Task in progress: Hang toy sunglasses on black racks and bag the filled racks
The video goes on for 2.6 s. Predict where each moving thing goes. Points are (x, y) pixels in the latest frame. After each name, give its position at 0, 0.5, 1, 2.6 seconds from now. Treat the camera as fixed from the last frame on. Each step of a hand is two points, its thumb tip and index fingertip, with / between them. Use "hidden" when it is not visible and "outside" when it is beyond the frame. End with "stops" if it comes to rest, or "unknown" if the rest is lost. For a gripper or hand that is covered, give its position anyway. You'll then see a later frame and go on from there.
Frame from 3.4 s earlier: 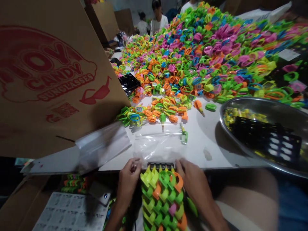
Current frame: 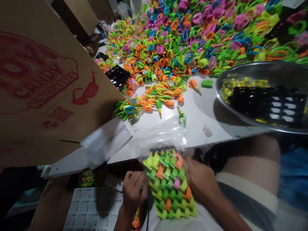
rack filled with colorful toy sunglasses: (169, 184) (168, 184) (168, 186) (151, 139)
clear plastic bag: (163, 151) (163, 164) (166, 177) (153, 146)
left hand: (144, 176)/(148, 179) (147, 196)/(151, 198) (151, 213)/(154, 219) (132, 161)/(137, 164)
right hand: (183, 161)/(185, 169) (185, 178)/(185, 181) (196, 192)/(189, 188) (184, 147)/(181, 148)

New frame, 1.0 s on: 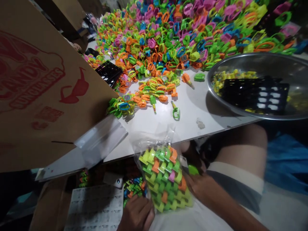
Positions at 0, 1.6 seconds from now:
rack filled with colorful toy sunglasses: (165, 178) (144, 134)
clear plastic bag: (162, 170) (148, 140)
left hand: (149, 204)/(152, 210) (127, 156)/(132, 159)
right hand: (191, 182)/(185, 179) (178, 139)/(175, 140)

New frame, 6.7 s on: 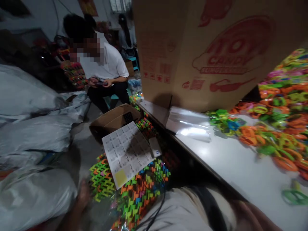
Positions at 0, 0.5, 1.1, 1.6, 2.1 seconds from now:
empty black plastic rack: hidden hidden outside outside (258, 177)

